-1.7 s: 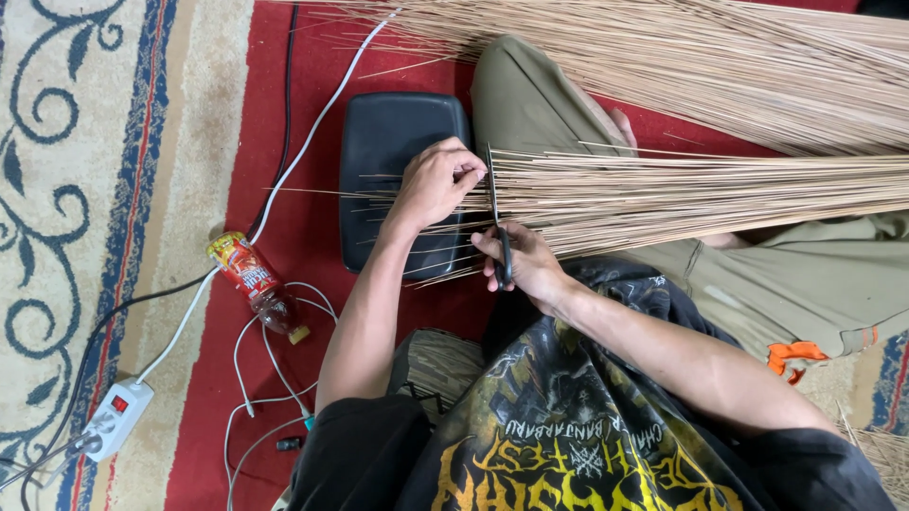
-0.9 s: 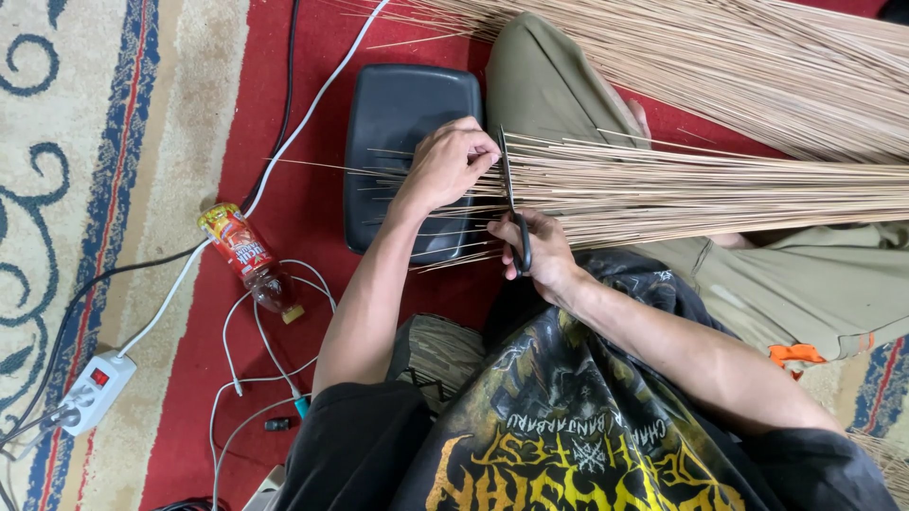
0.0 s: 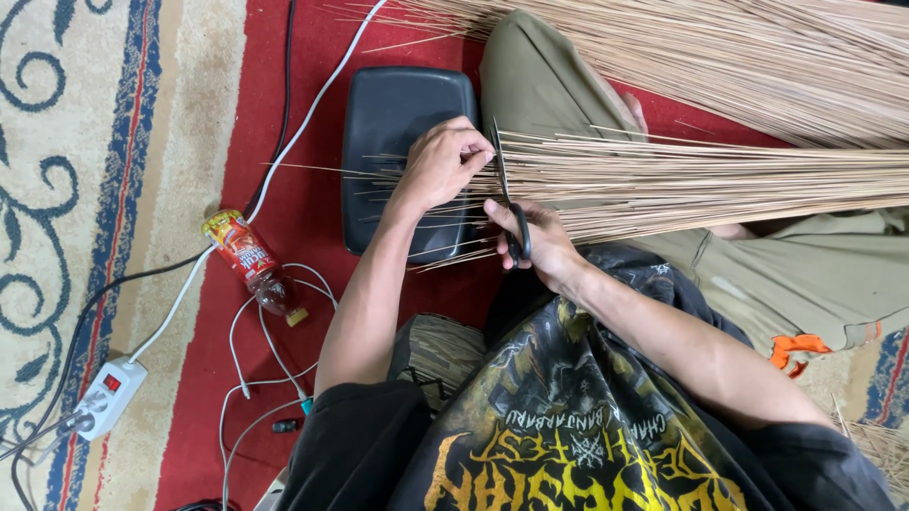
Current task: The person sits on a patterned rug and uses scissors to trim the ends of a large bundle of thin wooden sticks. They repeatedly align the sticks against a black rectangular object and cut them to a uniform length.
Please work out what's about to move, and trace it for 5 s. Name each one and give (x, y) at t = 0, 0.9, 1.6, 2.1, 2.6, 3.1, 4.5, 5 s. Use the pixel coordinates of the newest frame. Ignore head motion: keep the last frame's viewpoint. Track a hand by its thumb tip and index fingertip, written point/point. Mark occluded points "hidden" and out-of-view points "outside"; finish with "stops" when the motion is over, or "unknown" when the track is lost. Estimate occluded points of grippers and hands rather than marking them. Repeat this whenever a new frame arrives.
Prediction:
black-handled scissors: (506, 196) (504, 189) (503, 189) (518, 183) (658, 127) (764, 117) (717, 93) (708, 96)
short thin wooden measuring stick: hidden hidden hidden (480, 145) (609, 151) hidden hidden hidden
left hand: (487, 159)/(489, 159) (485, 159)/(487, 159) (485, 157)/(487, 157) (466, 131)/(476, 128) (581, 168)/(585, 166) (703, 153)/(704, 156) (678, 125)/(681, 126) (668, 129)/(674, 128)
right hand: (486, 203)/(490, 221) (471, 190)/(483, 215) (480, 209)/(481, 212) (491, 202)/(499, 212) (601, 168)/(632, 133) (725, 158)/(755, 125) (716, 129)/(721, 106) (709, 132)/(714, 109)

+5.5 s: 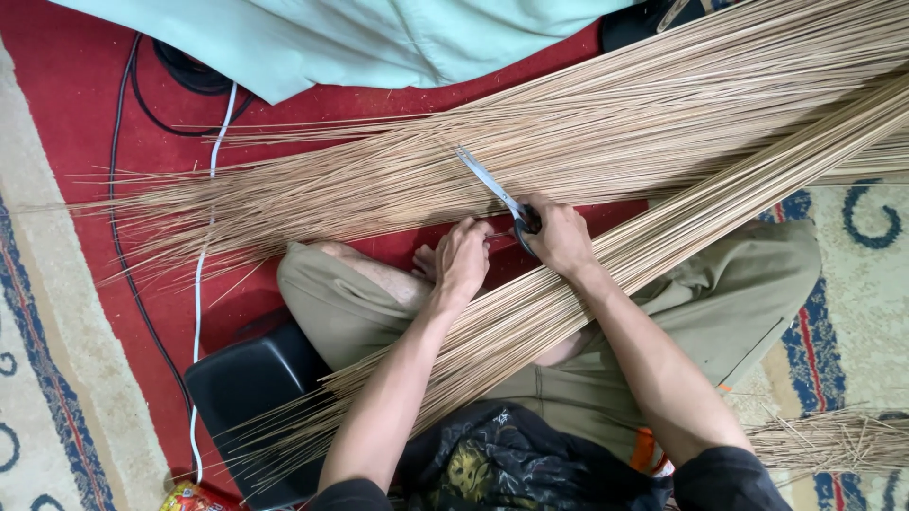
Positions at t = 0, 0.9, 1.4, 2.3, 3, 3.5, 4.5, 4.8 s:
black-handled scissors: (508, 202) (414, 300) (351, 403) (349, 462) (346, 477) (340, 475) (327, 461) (324, 453)
short thin wooden stick: (501, 236) (495, 249) (491, 257) stops
left hand: (484, 249)/(490, 237) (365, 372)/(373, 358) (296, 397)/(300, 383) (311, 394)/(313, 389) stops
right hand: (519, 236)/(516, 208) (408, 338)/(417, 300) (351, 441)/(351, 402) (344, 496)/(360, 468) (334, 506)/(362, 486) (328, 505)/(358, 486) (304, 485)/(336, 468) (301, 475)/(335, 459)

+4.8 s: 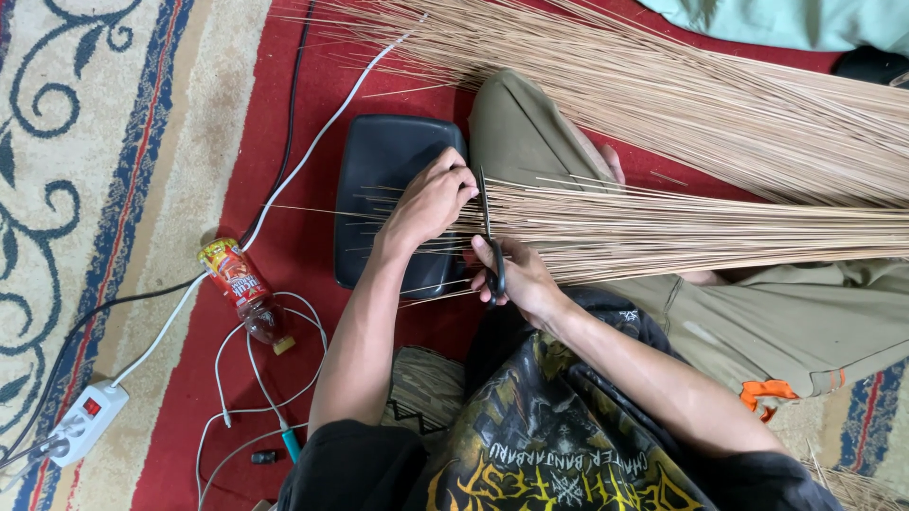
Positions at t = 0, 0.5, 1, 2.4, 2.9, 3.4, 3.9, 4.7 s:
black-handled scissors: (489, 234) (485, 227) (485, 222) (488, 229) (480, 233) (494, 224) (564, 184) (684, 184)
short thin wooden stick: hidden hidden hidden hidden hidden hidden (539, 195) (665, 201)
left hand: (473, 193)/(471, 193) (473, 192)/(471, 195) (475, 192)/(472, 197) (472, 193)/(469, 198) (462, 183)/(457, 189) (466, 162)/(464, 164) (521, 195)/(526, 197) (642, 220)/(661, 216)
right hand: (472, 233)/(476, 255) (471, 226)/(474, 248) (467, 224)/(471, 246) (465, 240)/(472, 245) (455, 252)/(464, 254) (466, 251)/(473, 246) (528, 222)/(541, 199) (635, 220)/(657, 194)

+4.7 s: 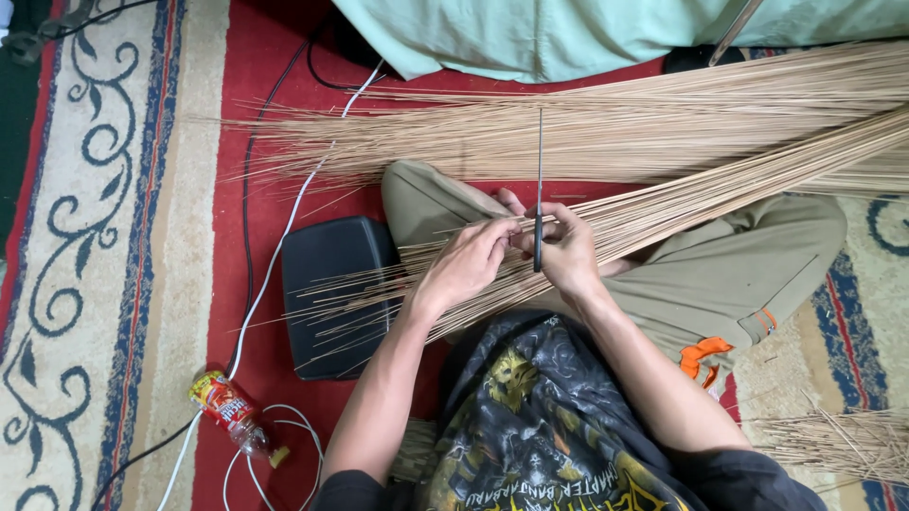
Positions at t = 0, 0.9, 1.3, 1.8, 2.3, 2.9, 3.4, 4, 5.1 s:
black-handled scissors: (538, 202) (597, 159) (594, 166) (586, 169) (585, 171) (572, 177) (567, 182) (580, 144) (451, 271)
short thin wooden stick: (523, 220) (567, 191) (580, 182) (571, 192) hidden hidden hidden (567, 174) hidden
left hand: (504, 242)/(521, 233) (566, 181)/(573, 184) (558, 189)/(565, 188) (551, 203)/(554, 203) (554, 206)/(557, 191) (564, 206)/(560, 204) (567, 202)/(562, 200) (532, 202)/(530, 185) (382, 271)/(386, 265)
right hand: (513, 242)/(524, 216) (602, 188)/(603, 162) (606, 192)/(602, 172) (599, 195)/(603, 185) (601, 195)/(597, 178) (593, 200)/(586, 175) (587, 204)/(580, 181) (583, 174)/(584, 147) (444, 290)/(449, 282)

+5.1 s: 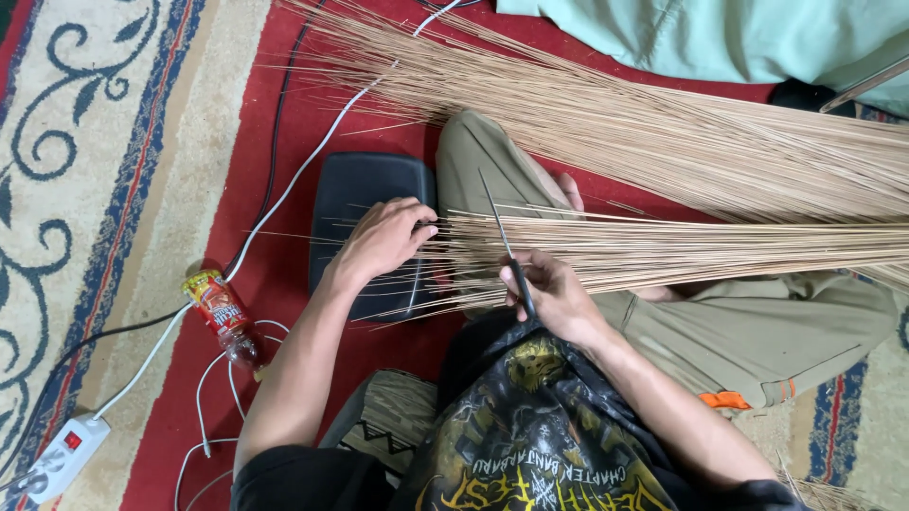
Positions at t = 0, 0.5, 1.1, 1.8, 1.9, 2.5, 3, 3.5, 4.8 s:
black-handled scissors: (510, 257) (478, 293) (464, 281) (448, 273) (447, 269) (440, 257) stops
right hand: (500, 276)/(500, 266) (476, 306)/(474, 317) (458, 289)/(457, 302) (437, 279)/(441, 295) (434, 273)/(439, 290) (426, 260)/(430, 277) (427, 259)/(430, 275) (428, 258)/(434, 277) (426, 266)/(434, 284)

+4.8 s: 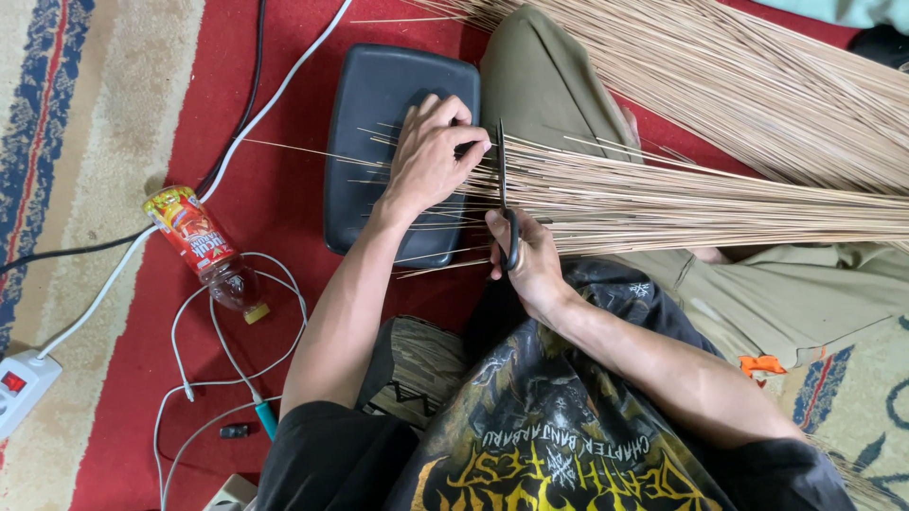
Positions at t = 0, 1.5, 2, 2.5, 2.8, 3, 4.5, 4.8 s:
black-handled scissors: (503, 203) (579, 225) (672, 201) (784, 176) (806, 160) (813, 147) (796, 106) (799, 96)
short thin wooden measuring stick: hidden (533, 133) (662, 151) (755, 146) (755, 139) (729, 140) hidden hidden
left hand: (484, 145)/(482, 148) (524, 134)/(521, 138) (646, 150)/(645, 152) (749, 150)/(746, 149) (750, 141)/(748, 140) (724, 141)/(720, 141) (790, 136)/(780, 131) (781, 132)/(768, 127)
right hand: (484, 211)/(485, 232) (566, 260)/(551, 236) (635, 269)/(633, 196) (736, 212)/(745, 161) (762, 190)/(765, 147) (777, 176)/(783, 134) (794, 142)/(790, 126) (844, 139)/(792, 128)

